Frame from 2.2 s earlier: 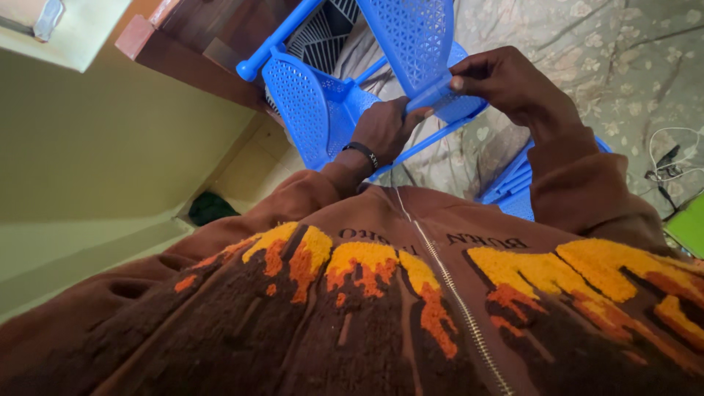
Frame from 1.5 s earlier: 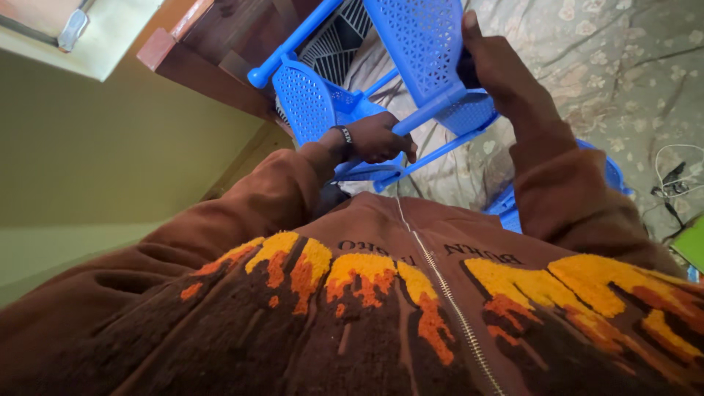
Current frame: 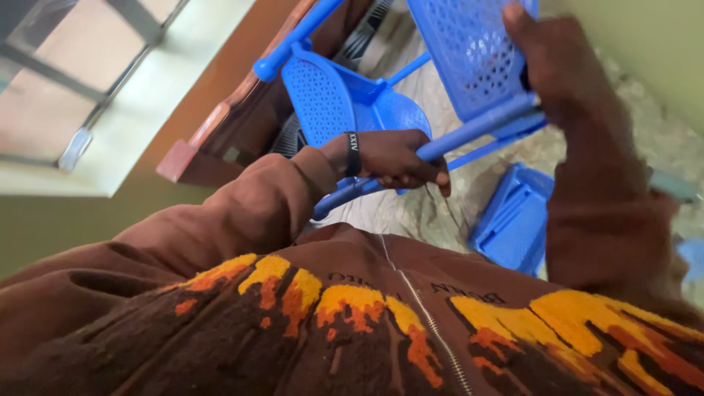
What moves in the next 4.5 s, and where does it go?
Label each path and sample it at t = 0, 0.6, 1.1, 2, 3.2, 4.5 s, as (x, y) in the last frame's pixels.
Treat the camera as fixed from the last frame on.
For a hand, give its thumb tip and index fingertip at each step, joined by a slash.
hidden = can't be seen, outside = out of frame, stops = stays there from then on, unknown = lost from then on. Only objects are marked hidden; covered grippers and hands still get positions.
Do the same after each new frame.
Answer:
blue plastic tiered basket rack: (407, 88) (434, 97) (470, 87) (459, 120) (457, 121) (462, 115)
left hand: (444, 182)/(443, 194) (472, 163)/(474, 153) (471, 79)/(445, 26) (452, 67)/(418, 95) (432, 84)/(409, 131) (466, 124)/(481, 148)
right hand: (514, 17)/(526, 64) (553, 24)/(560, 43) (583, 55)/(585, 60) (502, 10)/(500, 33) (487, 29)/(515, 66) outside/(437, 20)

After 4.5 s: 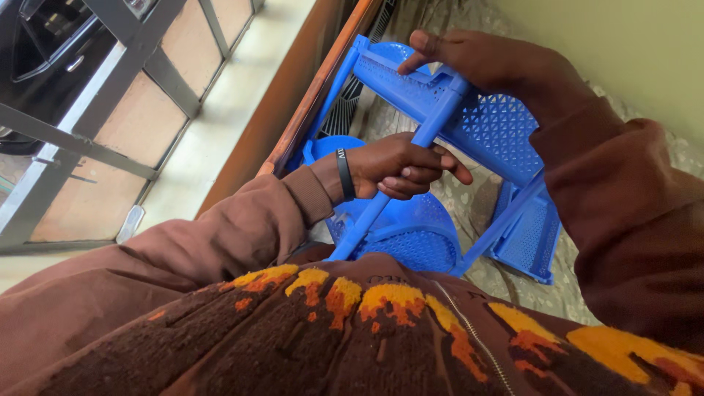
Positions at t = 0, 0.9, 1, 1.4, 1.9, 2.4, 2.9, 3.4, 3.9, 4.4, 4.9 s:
blue plastic tiered basket rack: (440, 154) (422, 169) (429, 169) (435, 169) (427, 171) (426, 175) (435, 170) (418, 170) (410, 171) (435, 164) (424, 165)
left hand: (446, 163)/(462, 182) (419, 116)/(405, 147) (418, 116)/(407, 148) (417, 103)/(427, 136) (426, 105)/(416, 140) (424, 120)/(413, 149) (430, 121)/(450, 171) (461, 166)/(472, 190) (454, 159)/(441, 176) (414, 125)/(407, 153) (430, 149)/(418, 165)
right hand: (419, 38)/(405, 72) (454, 89)/(467, 91) (454, 88)/(460, 86) (448, 72)/(452, 74) (444, 78)/(448, 80) (447, 91)/(449, 88) (443, 54)/(472, 101) (430, 68)/(457, 108) (438, 62)/(447, 98) (462, 58)/(464, 64) (438, 88)/(471, 91)

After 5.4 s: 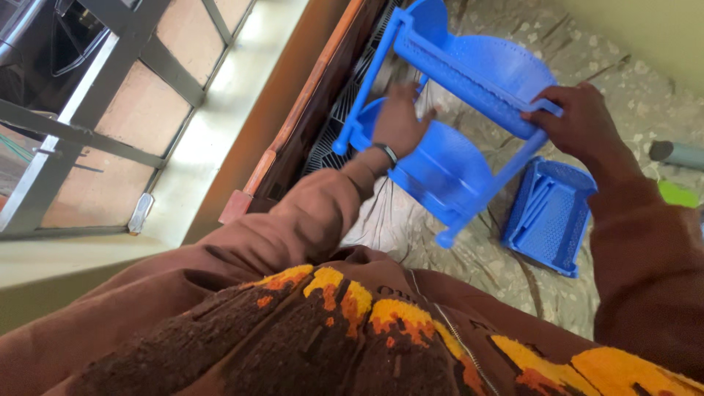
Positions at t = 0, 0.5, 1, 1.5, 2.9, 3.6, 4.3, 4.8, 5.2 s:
blue plastic tiered basket rack: (451, 116) (473, 150) (463, 147) (464, 149) (460, 159) (449, 161) (446, 155) (459, 149) (453, 152)
left hand: (437, 109)/(417, 88) (410, 75)/(403, 95) (448, 94)/(429, 113) (452, 102)/(447, 140) (466, 125)/(434, 159) (453, 146)/(463, 157) (436, 147)/(430, 148) (464, 164)/(483, 177) (460, 164)/(468, 164)
right hand: (527, 116)/(535, 111) (585, 164)/(585, 151) (509, 89)/(522, 45) (488, 51)/(486, 65) (524, 29)/(475, 73) (470, 55)/(461, 75) (454, 64)/(455, 84) (468, 54)/(469, 74) (468, 70)/(472, 93)

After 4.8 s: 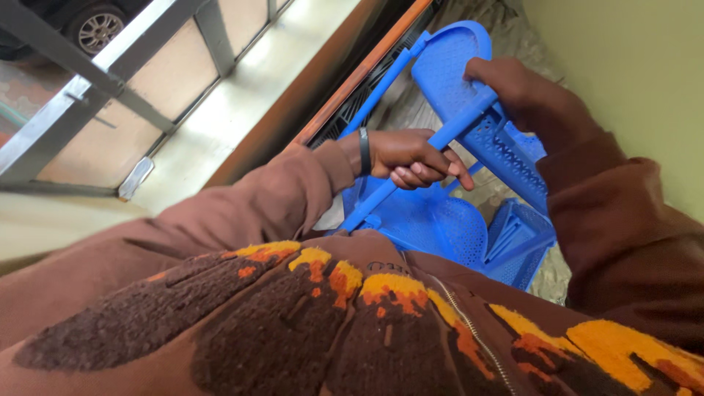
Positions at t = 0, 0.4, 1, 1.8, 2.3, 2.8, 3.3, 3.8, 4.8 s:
blue plastic tiered basket rack: (451, 160) (445, 162) (457, 169) (449, 172) (450, 169) (445, 166) (436, 159) (444, 143) (434, 170)
left hand: (455, 172)/(470, 189) (450, 174)/(457, 176) (457, 172)/(456, 184) (458, 173)/(452, 182) (444, 170)/(437, 176) (468, 186)/(453, 183) (441, 125)/(434, 121) (435, 55)/(421, 62) (443, 126)/(425, 127)
right hand: (471, 73)/(469, 92) (470, 86)/(470, 109) (472, 87)/(476, 116) (473, 103)/(472, 125) (478, 108)/(478, 131) (486, 112)/(483, 135) (500, 147)/(497, 165) (500, 157)/(500, 153) (466, 100)/(474, 130)

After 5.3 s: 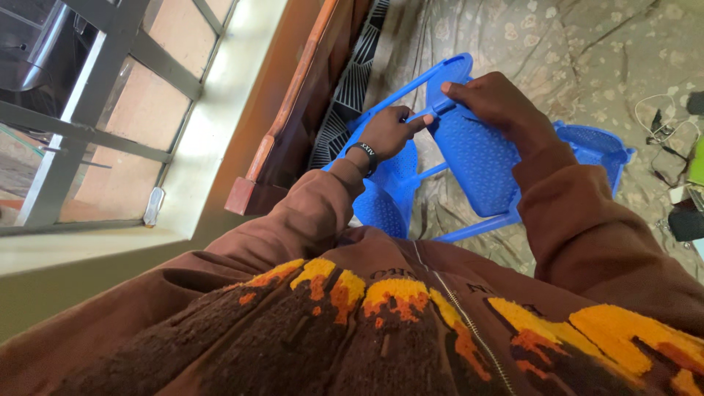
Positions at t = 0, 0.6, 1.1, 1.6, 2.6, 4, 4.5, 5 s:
blue plastic tiered basket rack: (440, 156) (445, 164) (440, 165) (435, 167) (432, 171) (420, 173) (417, 170) (415, 176)
left hand: (432, 120)/(412, 132) (433, 136)/(423, 143) (416, 158)/(418, 164) (415, 149)/(414, 146) (414, 177)/(408, 177) (406, 174)/(407, 171) (409, 180)/(404, 169) (405, 205)/(412, 212)
right hand: (448, 88)/(466, 114) (449, 100)/(452, 128) (453, 104)/(449, 124) (456, 106)/(450, 119) (449, 126)/(464, 106) (430, 174)/(437, 148) (433, 175)/(434, 143) (422, 185)/(416, 157)

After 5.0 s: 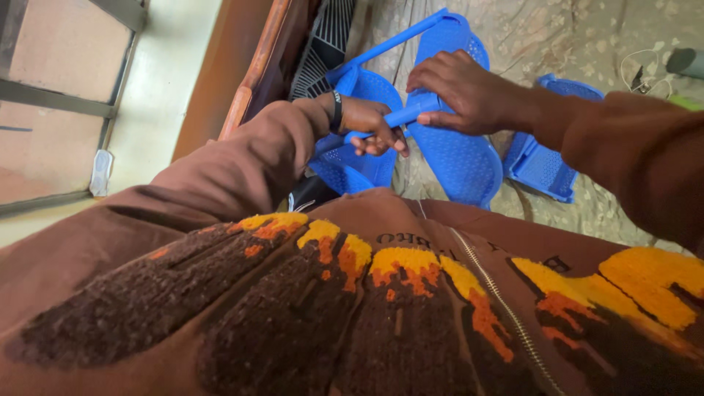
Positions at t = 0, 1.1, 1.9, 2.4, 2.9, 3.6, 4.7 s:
blue plastic tiered basket rack: (412, 116) (409, 118) (415, 117) (413, 118) (424, 118) (419, 130) (424, 110)
left hand: (400, 148)/(404, 156) (393, 130)/(399, 124) (401, 150)/(411, 153) (401, 145)/(413, 131) (403, 123)/(408, 109) (408, 78)/(395, 68) (332, 72)/(331, 44)
right hand: (423, 124)/(416, 93) (419, 124)/(427, 99) (424, 62)/(443, 94) (434, 66)/(443, 92) (449, 43)/(454, 61) (513, 86)/(542, 74) (555, 62)/(515, 65)

